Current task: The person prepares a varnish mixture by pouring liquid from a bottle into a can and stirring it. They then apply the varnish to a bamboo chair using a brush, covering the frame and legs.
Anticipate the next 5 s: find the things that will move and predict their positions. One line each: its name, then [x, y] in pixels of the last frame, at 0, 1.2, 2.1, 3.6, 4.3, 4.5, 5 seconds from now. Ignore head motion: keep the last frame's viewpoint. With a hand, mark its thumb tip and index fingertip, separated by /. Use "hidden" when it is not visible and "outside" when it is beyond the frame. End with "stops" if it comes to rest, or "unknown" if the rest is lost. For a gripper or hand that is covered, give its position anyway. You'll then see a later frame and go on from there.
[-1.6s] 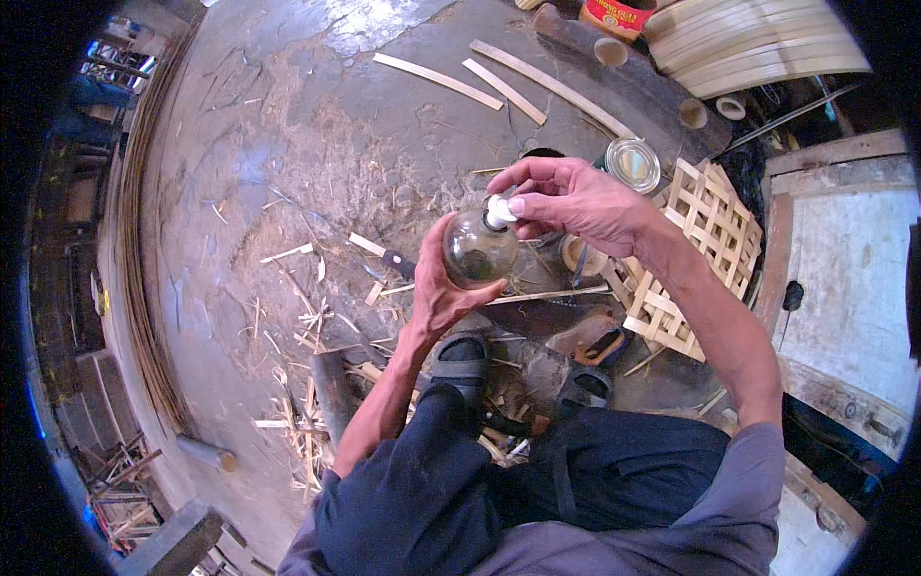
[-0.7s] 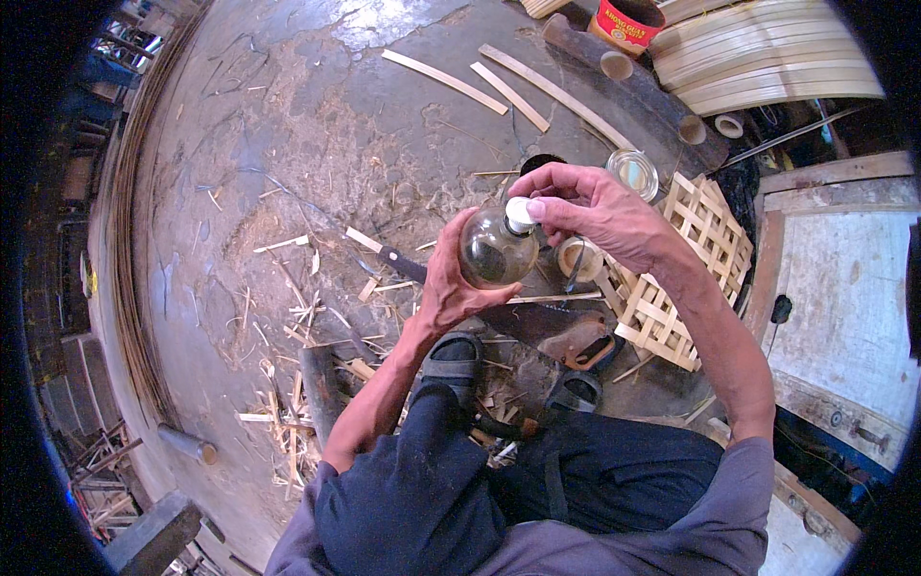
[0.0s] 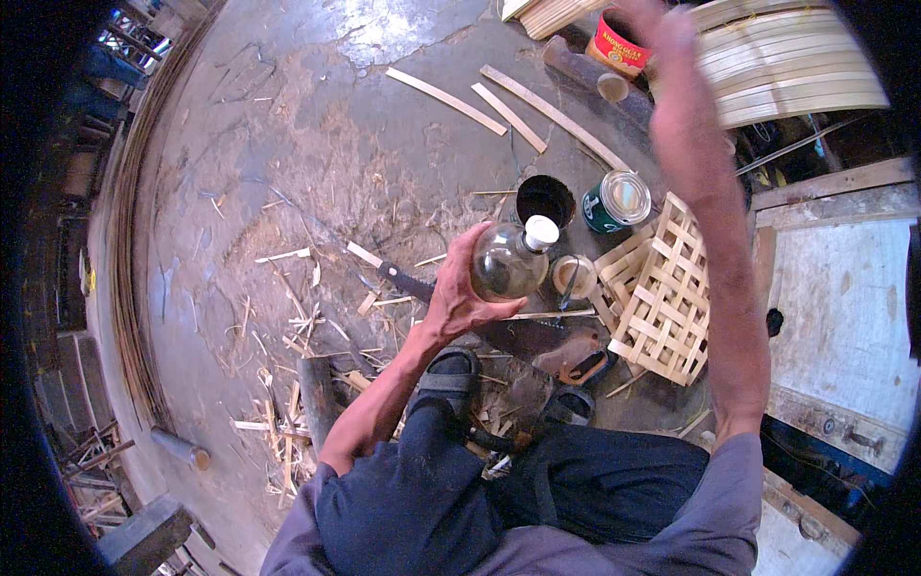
clear bottle with white cap: [511, 261] [576, 99] [581, 110] stops
open green varnish can: [544, 203] [544, 203] [544, 203] [550, 210] [547, 217] [543, 219] [539, 225]
thin bamboo stirring stick: [544, 315] [509, 321] [597, 338] [615, 202] [597, 199] [584, 218] [580, 214]
left hand: [531, 301]/[502, 218] [590, 125]/[558, 77] [530, 116]/[498, 87] [555, 249]/[532, 183] [552, 253]/[530, 187] [549, 253]/[531, 188] [545, 258]/[526, 197]
right hand: [659, 71]/[637, 21] [548, 332]/[542, 321] [617, 350]/[584, 335] [596, 208]/[594, 203] [581, 208]/[580, 200] [573, 225]/[570, 226] [562, 223]/[560, 213]

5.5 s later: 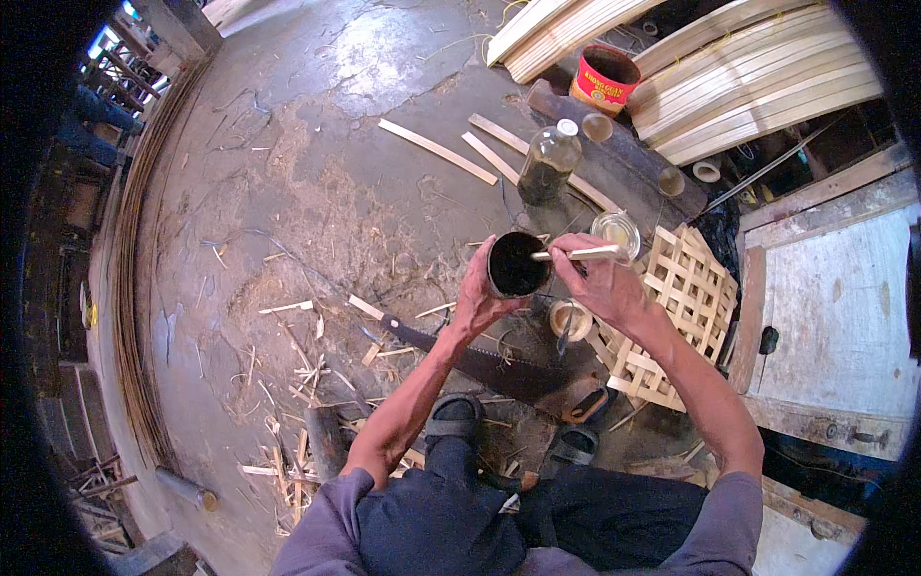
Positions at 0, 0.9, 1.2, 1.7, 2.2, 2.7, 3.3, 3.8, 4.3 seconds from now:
thin bamboo stirring stick: [576, 253] [568, 262] [561, 266] [557, 273] [555, 267] [567, 265] [562, 264] [564, 265] [554, 269]
left hand: [526, 299]/[494, 237] [529, 304]/[499, 242] [526, 311]/[499, 246] [523, 310]/[500, 247] [528, 307]/[510, 249] [529, 303]/[511, 251] [528, 310]/[508, 251] stops
right hand: [554, 263]/[555, 255] [546, 262]/[550, 259] [543, 272]/[543, 269] [542, 278]/[544, 274] [533, 275]/[536, 273] [546, 269]/[546, 264] [542, 273]/[542, 272] [545, 272]/[551, 274] [538, 277]/[539, 276]

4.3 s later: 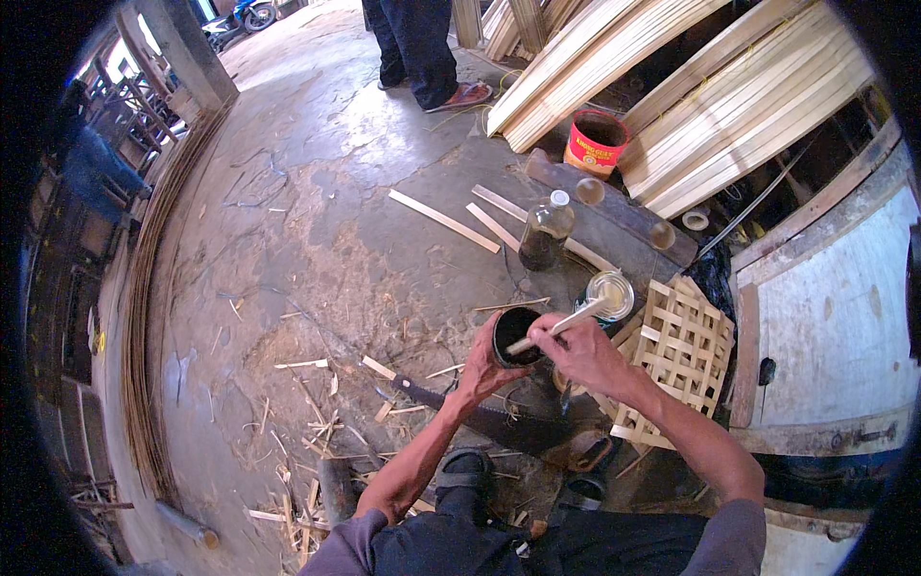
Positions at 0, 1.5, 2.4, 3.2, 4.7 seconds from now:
open green varnish can: [518, 336] [524, 338] [479, 327] [416, 324] hidden
thin bamboo stirring stick: [557, 327] [568, 319] [613, 293] [504, 391] [504, 391]
left hand: [531, 369]/[510, 313] [536, 369]/[513, 314] [493, 358]/[463, 315] [446, 354]/[408, 316] unknown
right hand: [542, 334]/[544, 333] [550, 327]/[550, 326] [601, 294]/[590, 295] [574, 480]/[564, 446] [770, 275]/[753, 289]

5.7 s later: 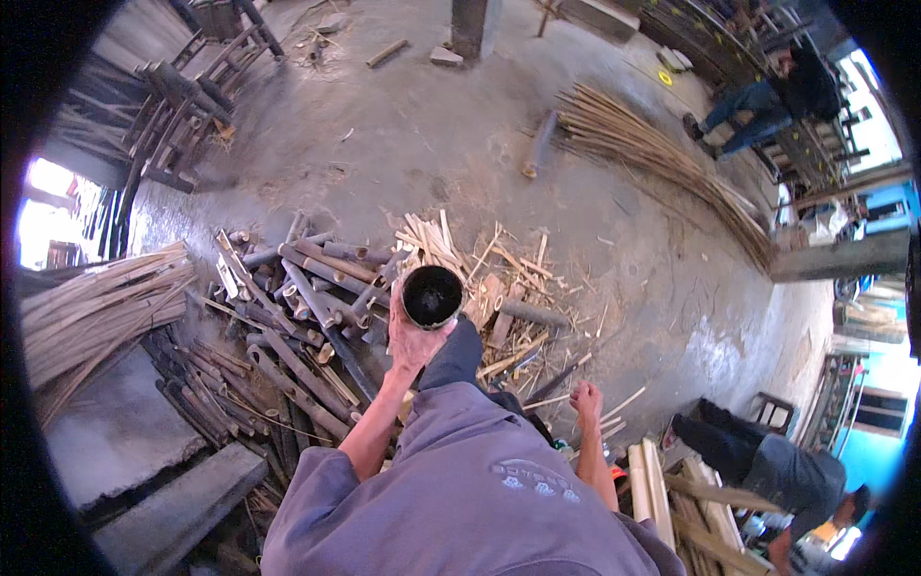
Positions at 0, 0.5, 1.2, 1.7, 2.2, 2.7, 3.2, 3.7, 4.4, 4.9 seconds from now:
open green varnish can: [432, 295] [395, 236] [309, 190] [225, 150] [178, 158] [134, 194] [101, 211] [87, 230] [70, 240] [61, 246]
left hand: [453, 321]/[411, 279] [422, 257]/[367, 231] [336, 178]/[300, 203] [245, 140]/[217, 166] [191, 141]/[173, 164] [140, 177]/[134, 201] [105, 198]/[101, 219] [90, 218]/[86, 236] [72, 232]/[69, 247] [62, 237]/[60, 252]
right hand: [581, 386]/[576, 385] [576, 263]/[576, 270] [427, 84]/[435, 89] [399, 76]/[409, 78] [313, 78]/[319, 78] [144, 145]/[147, 147] [201, 135]/[209, 134] [105, 195]/[106, 196] [124, 180]/[127, 180] [76, 205]/[78, 206]

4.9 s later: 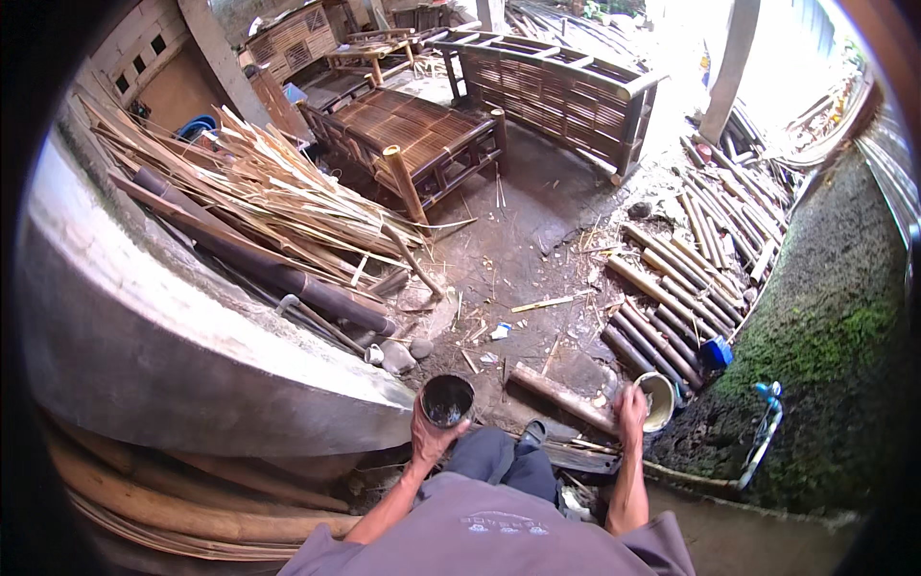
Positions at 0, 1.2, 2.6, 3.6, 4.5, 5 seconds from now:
open green varnish can: [446, 402] [501, 143] [479, 68] [425, 53] [402, 47] [394, 43]
left hand: [470, 424]/[430, 388] [514, 151]/[490, 141] [490, 68]/[470, 70] [435, 53]/[421, 55] [408, 46]/[397, 49] [399, 43]/[391, 43]
right hand: [629, 392]/[621, 399] [595, 268]/[591, 276] [532, 63]/[531, 67] [483, 46]/[482, 49] [454, 33]/[456, 32] [463, 43]/[466, 41]

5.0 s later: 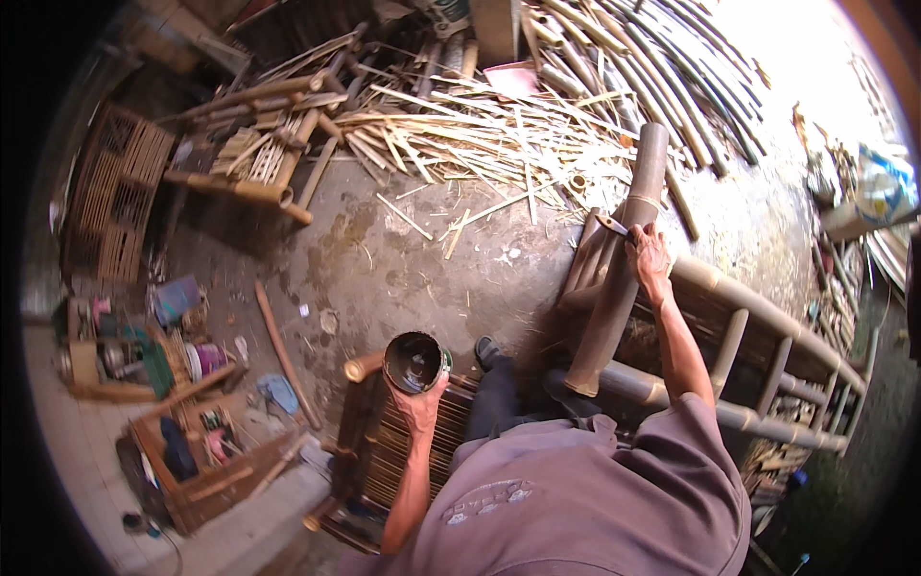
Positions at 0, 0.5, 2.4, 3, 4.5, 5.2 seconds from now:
open green varnish can: [416, 363] [412, 246] [551, 82] [556, 82] [576, 91] [593, 120]
wooden-handled paintbrush: [619, 229] [725, 255] [561, 66] [544, 66] [573, 342] [587, 311]
left hand: [445, 373]/[392, 355] [434, 270]/[395, 236] [534, 94]/[560, 68] [540, 88]/[566, 76] [561, 97]/[590, 85] [580, 126]/[610, 112]
right hand: [631, 245]/[636, 232] [740, 263]/[734, 255] [554, 62]/[565, 62] [539, 64]/[556, 59] [589, 317]/[596, 318] [589, 322]/[599, 340]

